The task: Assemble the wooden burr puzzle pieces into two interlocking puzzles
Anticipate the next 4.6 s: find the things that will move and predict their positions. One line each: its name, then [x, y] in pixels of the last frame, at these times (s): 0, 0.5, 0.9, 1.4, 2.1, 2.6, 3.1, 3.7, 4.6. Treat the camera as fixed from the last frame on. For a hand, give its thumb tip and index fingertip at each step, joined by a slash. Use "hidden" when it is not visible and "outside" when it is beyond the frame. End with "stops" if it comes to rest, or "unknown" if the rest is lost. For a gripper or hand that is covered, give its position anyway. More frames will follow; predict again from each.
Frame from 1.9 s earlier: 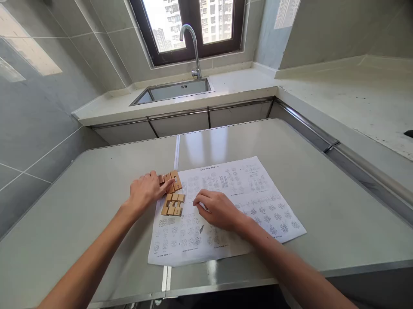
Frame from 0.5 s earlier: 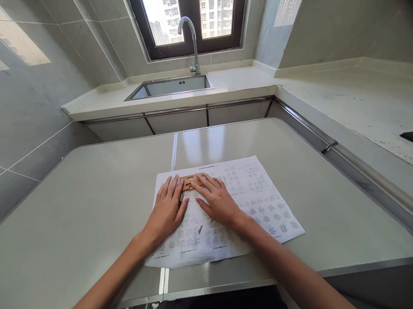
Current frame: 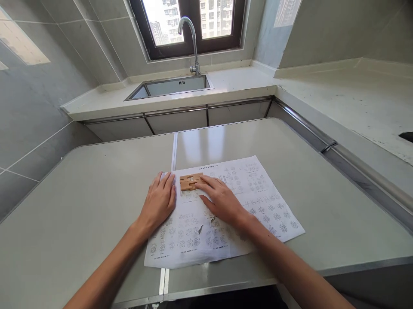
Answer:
flat slotted wooden slat: [190, 178] [195, 177] [201, 178] [205, 180] [200, 177] [207, 182] [205, 181] [205, 181] [202, 184]
flat slotted wooden slat: [190, 183] [199, 185] [205, 186] [208, 190] [211, 181] [213, 170] [210, 171] [210, 173] [206, 178]
flat slotted wooden slat: [189, 188] [199, 193] [209, 194] [212, 198] stops
left hand: [175, 187]/[177, 175] [191, 179]/[190, 178] [199, 181]/[195, 183] [203, 183]/[197, 190] [195, 177]/[201, 184] [200, 187]/[205, 191] stops
right hand: [203, 195]/[193, 185] [210, 192]/[209, 195] [211, 186]/[209, 178] [210, 185]/[215, 185] [213, 177]/[215, 183] [219, 170]/[211, 174] [213, 178]/[205, 165] [209, 183]/[205, 165] [207, 186]/[200, 167]

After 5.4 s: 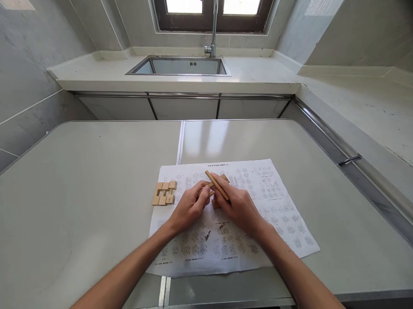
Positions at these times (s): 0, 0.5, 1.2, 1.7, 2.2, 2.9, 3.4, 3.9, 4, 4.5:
flat slotted wooden slat: [217, 183] [211, 184] [205, 176] [202, 174] [206, 178] [207, 181] [211, 185] [210, 187] stops
flat slotted wooden slat: [217, 185] [215, 183] [205, 174] [201, 172] [204, 174] [200, 176] [215, 183] [216, 185] stops
flat slotted wooden slat: [216, 204] [216, 204] [220, 201] [224, 187] [226, 173] [217, 178] [210, 182] [206, 184] stops
left hand: [211, 187]/[214, 196] [210, 185]/[211, 193] [202, 178]/[205, 188] [200, 178]/[206, 181] [205, 181]/[210, 185] [206, 183]/[210, 192] [211, 187]/[210, 202] [219, 203]/[208, 215] [217, 203]/[204, 216] [219, 206]/[201, 217]
right hand: [218, 192]/[208, 173] [218, 193]/[213, 171] [211, 203]/[218, 197] [219, 187]/[222, 195] [236, 174]/[234, 182] [228, 180]/[229, 188] [225, 182]/[224, 189] [221, 184]/[223, 192] [220, 185]/[224, 193] [219, 188]/[220, 194]

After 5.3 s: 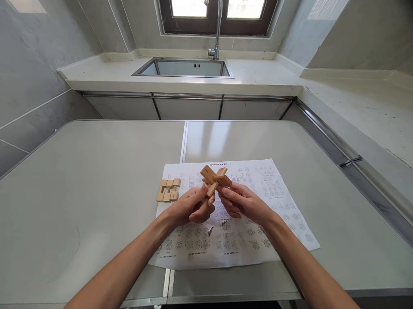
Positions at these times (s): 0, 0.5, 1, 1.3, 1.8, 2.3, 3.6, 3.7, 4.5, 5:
flat slotted wooden slat: [216, 183] [218, 180] [251, 161] [257, 163] stops
flat slotted wooden slat: [221, 180] [223, 178] [250, 160] [256, 161] [260, 162] stops
flat slotted wooden slat: [211, 176] [215, 175] [250, 160] [256, 161] [260, 160] stops
pale notched wooden block: [162, 191] [162, 191] [162, 191] [162, 191] [162, 191] [162, 191] [208, 195] [209, 194] [202, 183] [207, 186]
pale notched wooden block: [176, 189] [176, 189] [176, 189] [176, 189] [176, 189] [176, 189] [221, 194] [222, 193] [223, 192] [210, 190]
pale notched wooden block: [168, 191] [168, 191] [168, 191] [168, 191] [168, 191] [168, 191] [216, 197] [218, 195] [219, 199] [219, 199]
left hand: [207, 184]/[210, 206] [204, 176]/[206, 200] [206, 175]/[212, 196] [207, 176]/[212, 196] [205, 176]/[212, 196] [217, 191]/[210, 203] [222, 209]/[219, 185] [225, 208]/[220, 185] [208, 199]/[203, 173] [214, 204]/[207, 177]
right hand: [222, 190]/[219, 196] [221, 192]/[218, 196] [248, 166]/[251, 173] [256, 164]/[259, 170] [262, 162]/[262, 166] [243, 169]/[244, 175] [227, 179]/[229, 184] [228, 178]/[229, 183] [217, 201]/[223, 195] [219, 196]/[210, 185]

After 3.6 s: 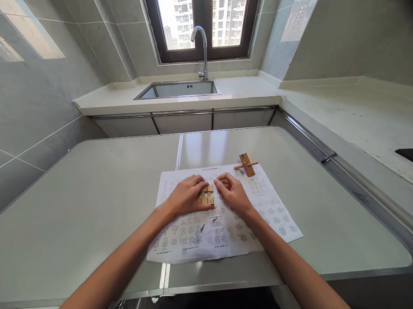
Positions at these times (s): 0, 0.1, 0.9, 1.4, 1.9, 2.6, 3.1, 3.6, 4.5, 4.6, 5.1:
pale notched wooden block: [199, 197] [200, 196] [192, 186] [196, 187] [197, 192] [197, 193] [189, 183] [190, 182] [194, 190] [195, 190] [197, 194]
pale notched wooden block: [211, 195] [211, 194] [211, 192] [197, 189] [196, 188] [196, 188] [188, 179] [187, 180] [192, 186] [193, 186] [194, 189]
pale notched wooden block: [205, 197] [206, 195] [202, 194] [202, 194] [202, 194] [202, 193] [202, 192] [201, 185] [200, 189] stops
left hand: [213, 209]/[210, 188] [215, 207]/[211, 187] [199, 199]/[194, 177] [203, 202]/[197, 180] [205, 207]/[200, 184] [203, 207]/[199, 185] [197, 194]/[189, 175] [198, 192]/[189, 175] [200, 200]/[196, 182] [201, 201]/[196, 183] [202, 204]/[200, 186]
right hand: [213, 180]/[217, 185] [213, 179]/[217, 185] [206, 201]/[213, 195] [205, 194]/[199, 187] [204, 190]/[206, 192] [203, 185]/[205, 192] [201, 204]/[208, 198] [205, 191]/[202, 186] [205, 193]/[203, 189] [205, 193]/[203, 190] [205, 197]/[201, 192]

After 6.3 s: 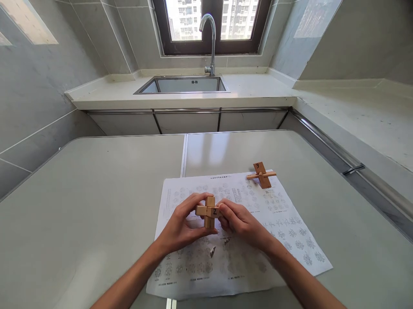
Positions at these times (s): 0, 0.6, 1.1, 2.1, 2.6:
pale notched wooden block: [210, 213] [221, 190] [242, 179] [245, 184] [245, 184]
pale notched wooden block: [205, 211] [220, 190] [242, 179] [245, 184] [245, 184]
pale notched wooden block: [216, 211] [221, 192] [242, 181] [246, 186] [246, 186]
left hand: [218, 232]/[213, 198] [211, 215]/[204, 187] [211, 214]/[209, 196] [193, 207]/[196, 201] [171, 254]/[161, 267]
right hand: [220, 205]/[225, 222] [229, 189]/[228, 206] [242, 180]/[240, 189] [251, 197]/[248, 211] [252, 263]/[251, 273]

